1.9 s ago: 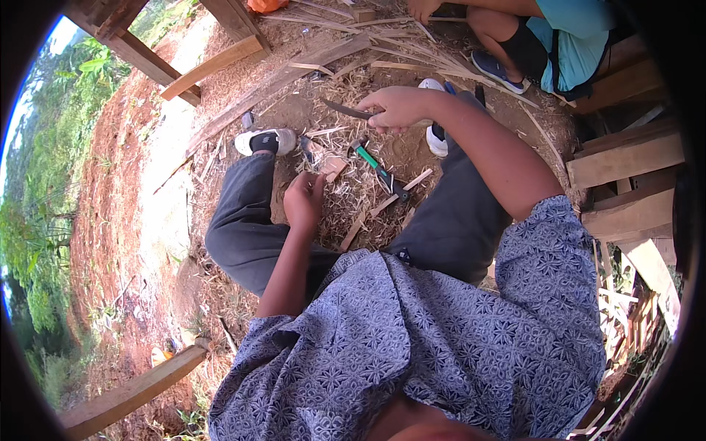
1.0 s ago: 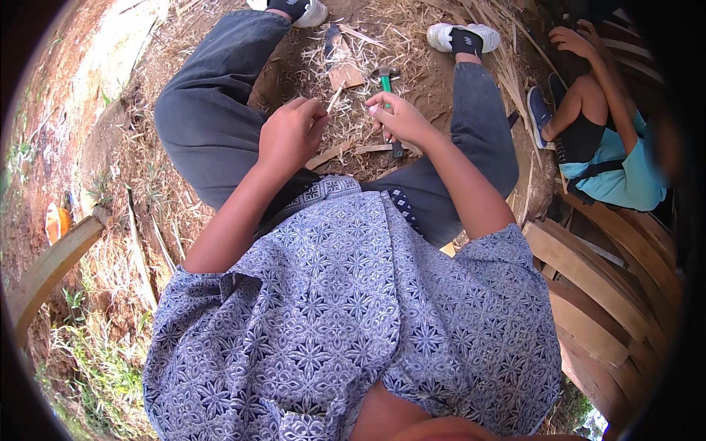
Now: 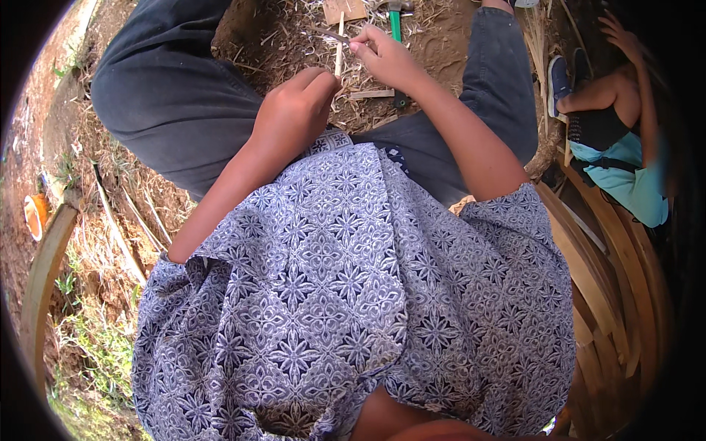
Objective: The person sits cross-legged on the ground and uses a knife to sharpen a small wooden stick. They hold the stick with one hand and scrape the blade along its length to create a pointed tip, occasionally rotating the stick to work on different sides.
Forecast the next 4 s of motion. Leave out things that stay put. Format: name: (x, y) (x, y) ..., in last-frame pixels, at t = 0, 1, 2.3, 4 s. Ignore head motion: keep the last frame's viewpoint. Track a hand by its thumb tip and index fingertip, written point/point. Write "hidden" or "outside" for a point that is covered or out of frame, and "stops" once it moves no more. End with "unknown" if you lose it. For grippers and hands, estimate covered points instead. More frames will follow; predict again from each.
knife with wooden handle: (351, 42) (356, 46) (355, 38) (376, 25)
left hand: (328, 92)/(334, 85) (333, 87)/(335, 84) (336, 82)/(338, 74) outside
right hand: (351, 47)/(356, 47) (355, 51)/(368, 53) (351, 41)/(362, 44) (379, 4)/(374, 10)

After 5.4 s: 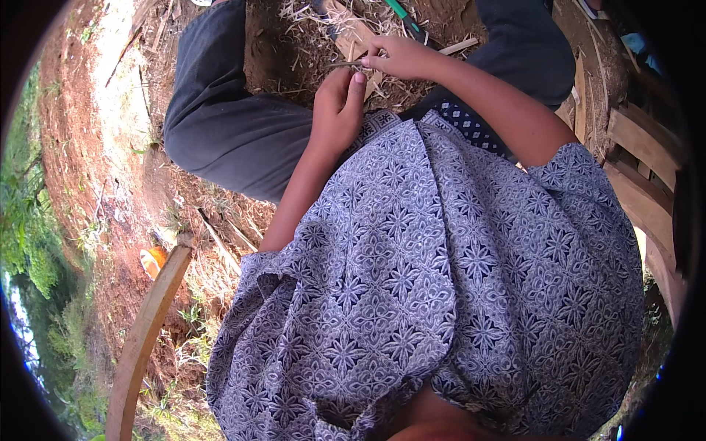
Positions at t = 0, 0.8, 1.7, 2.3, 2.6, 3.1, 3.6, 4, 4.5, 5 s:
knife with wooden handle: (366, 62) (378, 55) (398, 49) (389, 49) (394, 55) (384, 56) (401, 42) (397, 55) (391, 53) (402, 42)
thin wooden stick: (355, 71) (345, 73) (374, 74) (381, 76) (379, 74) (371, 70) (380, 68) (381, 70) (379, 68) (379, 64)
left hand: (360, 75)/(356, 90) (356, 87)/(358, 86) (393, 89)/(389, 90) (403, 95)/(397, 96) (401, 93)/(395, 96) (393, 85)/(388, 90) (405, 87)/(397, 91) (416, 94)/(402, 96) (412, 91)/(397, 93) (417, 88)/(399, 94)
right hand: (363, 65)/(374, 60) (378, 57)/(387, 55) (399, 50)/(409, 49) (388, 52)/(405, 49) (391, 60)/(413, 58) (384, 59)/(405, 52) (397, 46)/(419, 51) (396, 60)/(419, 55) (391, 58)/(410, 52) (400, 45)/(420, 46)

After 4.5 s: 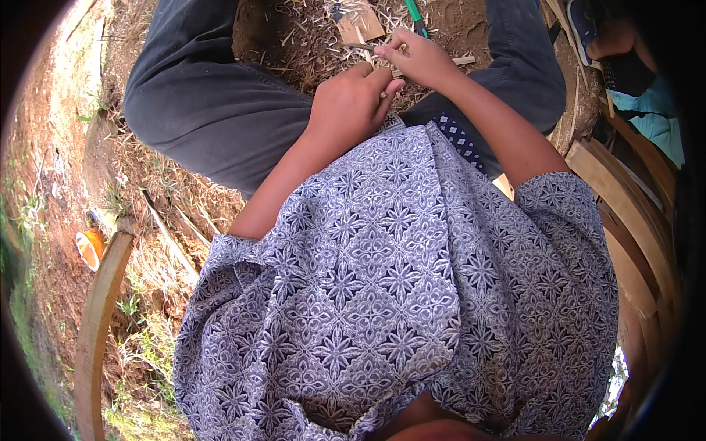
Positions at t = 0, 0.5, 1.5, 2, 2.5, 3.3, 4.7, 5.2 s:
knife with wooden handle: (377, 49) (389, 40) (387, 53) (382, 38) (377, 39) (402, 28) (378, 53) (384, 56)
thin wooden stick: (370, 60) (370, 55) (372, 56) (370, 58) (367, 57) (361, 48) (364, 62) (366, 62)
left hand: (398, 88)/(381, 87) (403, 86)/(382, 88) (404, 85)/(386, 89) (398, 82)/(379, 89) (391, 78)/(377, 87) (374, 60)/(364, 75) (389, 86)/(368, 89) (401, 96)/(374, 98)
right hand: (377, 53)/(395, 51) (388, 43)/(405, 48) (387, 53)/(405, 56) (380, 41)/(398, 45) (375, 42)/(395, 44) (396, 28)/(411, 38) (379, 54)/(399, 54) (385, 60)/(406, 61)

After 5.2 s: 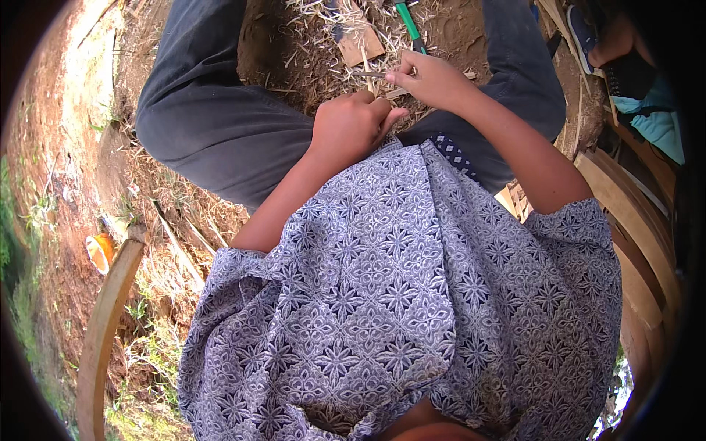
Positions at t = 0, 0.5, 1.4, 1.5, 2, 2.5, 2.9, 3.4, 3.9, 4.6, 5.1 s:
knife with wooden handle: (387, 75) (373, 72) (337, 51) (325, 51) (296, 54) (291, 57) (311, 61) (308, 63) (305, 65) (310, 67) (314, 69)
thin wooden stick: (370, 83) (358, 68) (308, 26) (307, 32) (294, 45) (294, 51) (293, 52) (303, 56) (299, 60) stops
left hand: (403, 116)/(377, 118) (389, 109)/(367, 110) (301, 24)/(287, 25) (301, 28)/(284, 33) (283, 47)/(269, 56) (283, 56)/(270, 61) (281, 55)/(268, 60) (293, 66)/(281, 67) (293, 71)/(278, 77) stops
right hand: (387, 79)/(409, 79) (375, 75)/(392, 74) (338, 64)/(334, 44) (324, 67)/(319, 42) (303, 64)/(303, 56) (302, 67)/(298, 61) (313, 66)/(312, 60) (311, 68)/(309, 62) (310, 74)/(306, 69) (313, 74)/(309, 66) (319, 77)/(315, 68)

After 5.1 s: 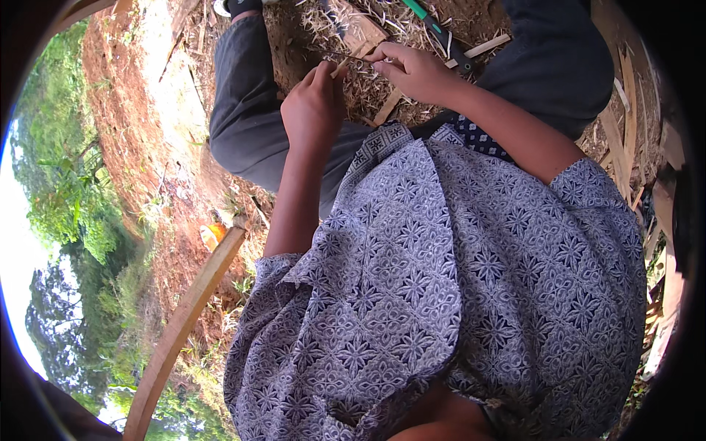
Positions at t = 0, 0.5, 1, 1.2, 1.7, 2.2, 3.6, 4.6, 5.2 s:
knife with wooden handle: (371, 61) (376, 60) (378, 60) (372, 61) (376, 65) (368, 64) (387, 57) (368, 63) (382, 62)
right hand: (377, 68)/(373, 59) (384, 64)/(381, 56) (384, 66)/(382, 58) (379, 68)/(374, 61) (390, 72)/(386, 65) (383, 67)/(380, 59) (395, 62)/(393, 57) (386, 66)/(384, 59) (389, 67)/(387, 60)

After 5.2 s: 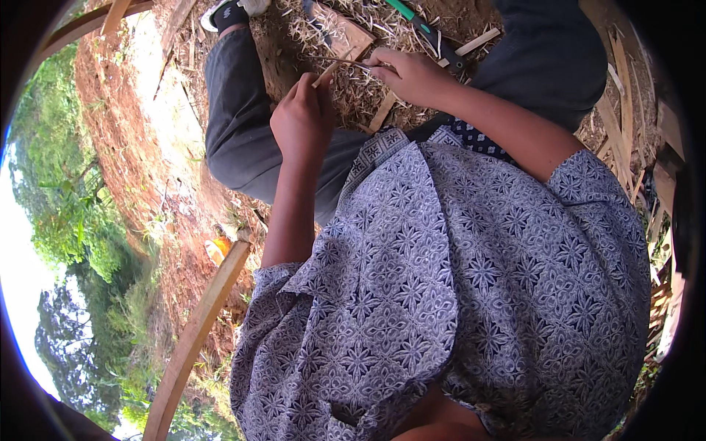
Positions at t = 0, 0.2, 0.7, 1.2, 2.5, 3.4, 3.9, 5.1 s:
knife with wooden handle: (367, 66) (364, 66) (393, 61) (410, 58) (401, 51) (456, 27) (386, 33) (408, 43)
thin wooden stick: (332, 67) (331, 68) (334, 69) (383, 76) (390, 64) (336, 66) (366, 52) (397, 53)
left hand: (324, 78)/(319, 85) (322, 79)/(318, 85) (329, 80)/(324, 90) (403, 100)/(387, 106) (406, 95)/(399, 99) (346, 81)/(343, 93) (381, 72)/(363, 73) (384, 71)/(364, 78)
right hand: (374, 71)/(372, 63) (377, 67)/(375, 60) (395, 66)/(383, 55) (421, 63)/(414, 58) (403, 55)/(416, 48) (429, 4)/(439, 7) (357, 31)/(369, 40) (382, 49)/(393, 47)

